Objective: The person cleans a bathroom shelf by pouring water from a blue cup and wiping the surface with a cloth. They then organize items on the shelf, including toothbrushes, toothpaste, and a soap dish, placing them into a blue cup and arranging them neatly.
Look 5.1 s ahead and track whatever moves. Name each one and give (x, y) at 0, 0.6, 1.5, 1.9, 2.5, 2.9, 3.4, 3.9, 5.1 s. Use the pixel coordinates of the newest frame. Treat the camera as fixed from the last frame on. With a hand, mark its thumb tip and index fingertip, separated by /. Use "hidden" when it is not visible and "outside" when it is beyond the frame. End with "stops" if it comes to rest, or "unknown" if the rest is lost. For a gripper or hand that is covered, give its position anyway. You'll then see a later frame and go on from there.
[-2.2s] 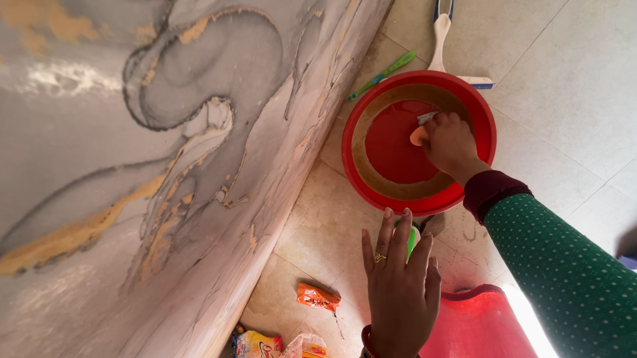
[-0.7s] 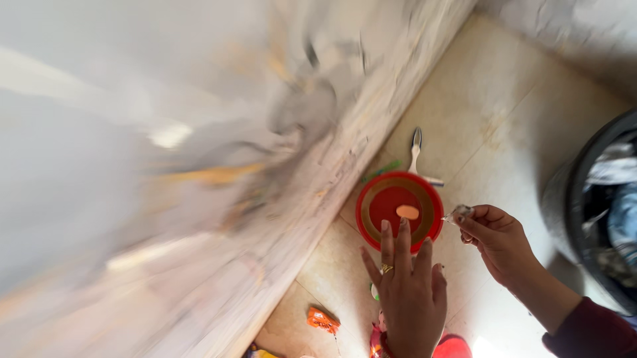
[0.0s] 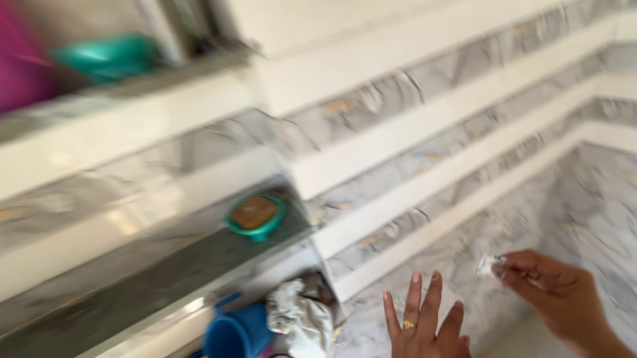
small silvery sachet: (490, 266) (243, 95) (173, 43) (190, 51) (184, 75) hidden hidden hidden hidden
left hand: (463, 342)/(456, 312) (308, 340)/(296, 296) (129, 85)/(139, 64) (191, 61)/(196, 59) (184, 63)/(196, 52) (190, 60)/(187, 40) unknown
right hand: (509, 278)/(502, 264) (256, 97)/(255, 89) (191, 37)/(181, 37) (204, 43)/(202, 49) (203, 65)/(194, 71) (210, 72)/(200, 75) unknown

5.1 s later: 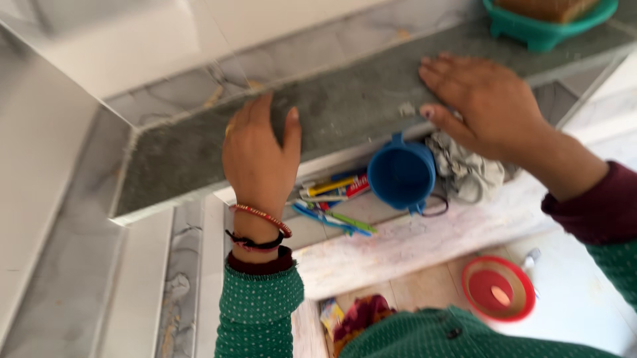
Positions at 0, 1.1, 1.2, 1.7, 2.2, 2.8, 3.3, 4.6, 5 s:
blue plastic mug: (401, 175) (401, 175) (401, 175) (404, 165) (401, 177) (365, 174) (381, 176) outside outside
left hand: (292, 112)/(271, 101) (406, 187)/(402, 174) (397, 181)/(390, 158) (380, 176)/(373, 163) (378, 166)/(367, 165) (340, 170)/(345, 168) (351, 174)/(352, 159) outside outside
right hand: (429, 111)/(426, 70) (472, 208)/(474, 178) (465, 217)/(466, 193) (431, 200)/(440, 163) (427, 199)/(430, 167) (412, 206)/(427, 167) (418, 214)/(429, 183) outside outside

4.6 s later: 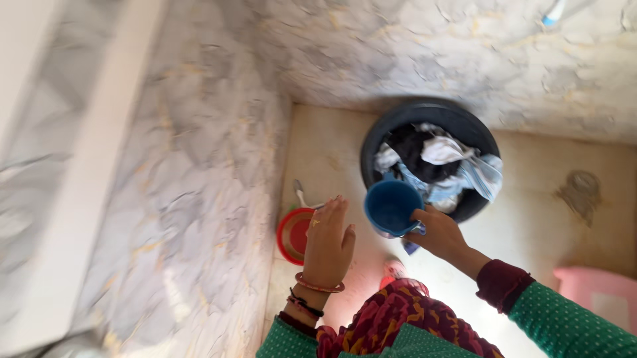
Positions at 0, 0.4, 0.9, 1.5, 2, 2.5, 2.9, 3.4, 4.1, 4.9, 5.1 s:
blue plastic mug: (393, 208) (418, 204) (395, 171) (394, 163) (407, 192) (382, 192) (318, 231) outside outside outside outside
crumpled off-white cloth: outside outside outside outside outside outside outside outside outside outside (85, 357)
left hand: (349, 226)/(343, 200) (365, 215)/(364, 190) (374, 192)/(374, 173) (364, 204)/(364, 187) (363, 210)/(362, 189) (349, 228)/(346, 228) (257, 324)/(244, 320) outside outside outside outside
right hand: (404, 237)/(411, 221) (420, 228)/(431, 218) (396, 191)/(405, 182) (395, 181)/(398, 173) (414, 213)/(418, 207) (407, 209)/(403, 192) (356, 233)/(347, 211) outside outside outside (105, 347)/(104, 344)

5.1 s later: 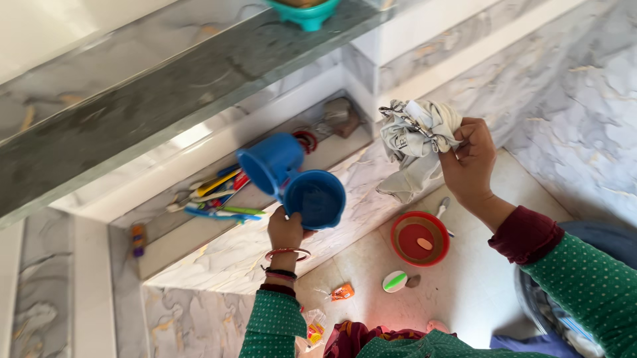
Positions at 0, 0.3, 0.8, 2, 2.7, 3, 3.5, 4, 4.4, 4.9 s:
blue plastic mug: (315, 199) (366, 192) (509, 210) (363, 97) (163, 23) (178, 27) (169, 12) (148, 27) (172, 24) (168, 18)
crumpled off-white cloth: (416, 137) (490, 150) outside hidden hidden hidden hidden hidden hidden hidden
left hand: (296, 214)/(300, 209) (346, 206)/(349, 199) (480, 210)/(484, 203) (223, 102)/(214, 83) (27, 146)/outside (57, 139)/outside (90, 124)/(44, 118) (100, 119)/(77, 115) (55, 136)/(0, 139) (15, 143)/outside
right hand: (437, 141)/(455, 137) (508, 154)/(528, 156) outside (345, 109)/(360, 52) (144, 8)/outside (183, 44)/(214, 28) (164, 33)/(209, 20) (143, 46)/(188, 13) (164, 40)/(209, 14) (157, 36)/(204, 8)

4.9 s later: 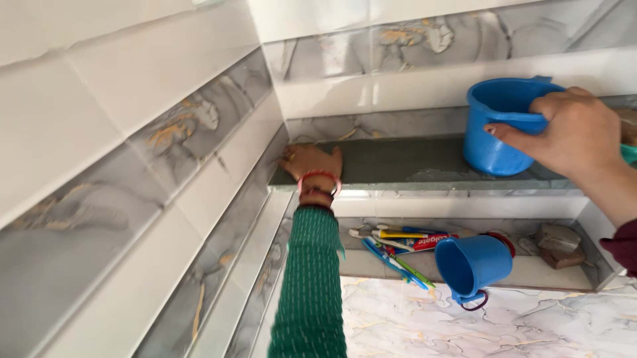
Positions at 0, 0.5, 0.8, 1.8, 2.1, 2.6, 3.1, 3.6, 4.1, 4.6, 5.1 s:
blue plastic mug: (508, 126) (507, 121) (503, 124) (378, 79) (414, 77) (489, 134) (493, 127) (496, 134) (504, 131) (513, 128) (466, 119)
left hand: (338, 149)/(297, 145) (452, 163)/(439, 147) (374, 169)/(353, 160) (357, 112)/(324, 56) (340, 90)/(282, 40) (346, 152)/(309, 146) (323, 152)/(293, 145) (395, 171)/(401, 161) (362, 150)/(331, 139) (399, 148)/(403, 152) (396, 153)/(390, 142)
right hand: (493, 133)/(540, 129) (496, 128)/(538, 113) (488, 140)/(535, 97) (353, 48)/(414, 55) (411, 35)/(449, 51) (493, 129)/(533, 113) (502, 137)/(543, 120) (498, 140)/(531, 119) unknown

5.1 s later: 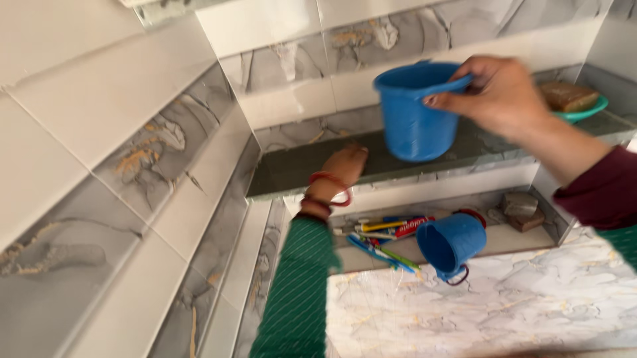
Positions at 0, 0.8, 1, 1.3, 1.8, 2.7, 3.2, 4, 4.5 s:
blue plastic mug: (420, 110) (313, 135) (313, 131) (299, 129) (292, 137) stops
teal soap dish with brown soap: (571, 101) (571, 101) (571, 101) (571, 101) (571, 101) (577, 99) (472, 97) (445, 124) (449, 120)
left hand: (365, 149)/(358, 139) (323, 173)/(276, 107) (321, 170)/(278, 103) (328, 145)/(265, 114) (326, 160)/(256, 161) (537, 131)/(515, 114) (432, 102)/(429, 115) (412, 129)/(412, 135) (417, 127)/(416, 131)
right hand: (435, 105)/(449, 96) (325, 185)/(319, 172) (331, 174)/(331, 152) (346, 169)/(355, 142) (377, 169)/(380, 149) (414, 158)/(420, 134) (528, 123)/(546, 104) (536, 118)/(550, 114) (527, 110)/(552, 105)

